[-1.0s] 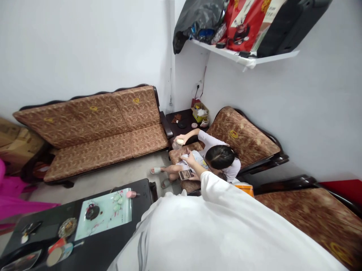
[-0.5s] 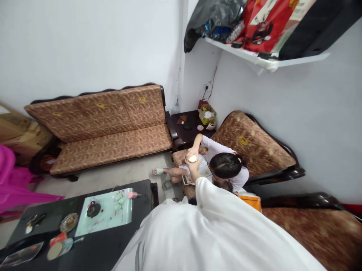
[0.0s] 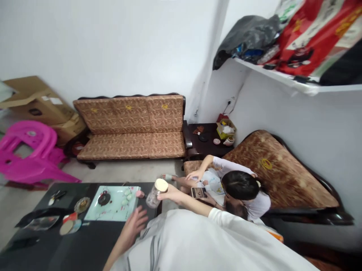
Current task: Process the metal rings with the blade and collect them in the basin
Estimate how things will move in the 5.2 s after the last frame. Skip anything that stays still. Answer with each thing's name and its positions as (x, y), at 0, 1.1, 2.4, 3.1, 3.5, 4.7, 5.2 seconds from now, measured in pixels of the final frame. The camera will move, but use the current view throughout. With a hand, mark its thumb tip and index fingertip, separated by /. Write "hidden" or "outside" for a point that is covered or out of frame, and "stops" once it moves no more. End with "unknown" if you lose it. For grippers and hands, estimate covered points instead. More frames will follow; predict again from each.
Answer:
clear plastic snack jar: (154, 196) (126, 196) (152, 186) (149, 185) (150, 182) (140, 203) (132, 195)
pale yellow jar lid: (161, 185) (140, 183) (170, 203) (173, 204) (172, 197) (180, 208) (174, 205)
right hand: (158, 197)/(156, 188) (141, 195)/(134, 169) (174, 190)/(164, 189) (176, 185)/(164, 188) (177, 182)/(165, 185) (181, 186)/(165, 195) (179, 187)/(167, 194)

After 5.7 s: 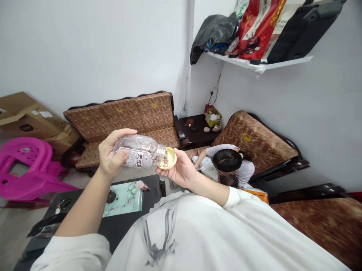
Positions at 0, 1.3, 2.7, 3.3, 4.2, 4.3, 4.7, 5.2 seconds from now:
pale yellow jar lid: (168, 158) (169, 162) (170, 167) (172, 164) (174, 161) (173, 161) (170, 160) (172, 157)
right hand: (169, 146)/(159, 153) (161, 160)/(156, 155) (166, 159)/(162, 158) (168, 162)/(167, 157) (172, 154)/(169, 153) (172, 154)/(168, 153) (175, 152)/(165, 153) (179, 149)/(169, 150)

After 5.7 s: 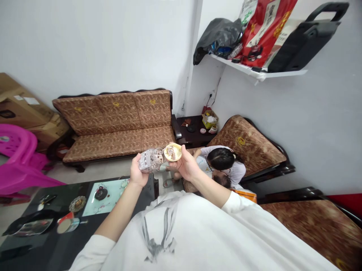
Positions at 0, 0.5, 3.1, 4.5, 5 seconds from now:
pale yellow jar lid: (173, 152) (173, 147) (186, 173) hidden hidden
right hand: (179, 144)/(170, 144) (179, 136)/(166, 139) (249, 153)/(160, 149) unknown

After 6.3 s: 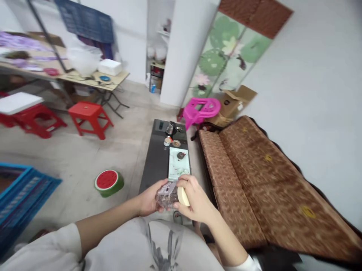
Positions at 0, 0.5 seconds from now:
clear plastic snack jar: (168, 196) (76, 189)
pale yellow jar lid: (183, 196) (87, 176)
left hand: (168, 180)/(177, 191) (70, 186)/(84, 184)
right hand: (174, 205)/(175, 186) (76, 178)/(83, 174)

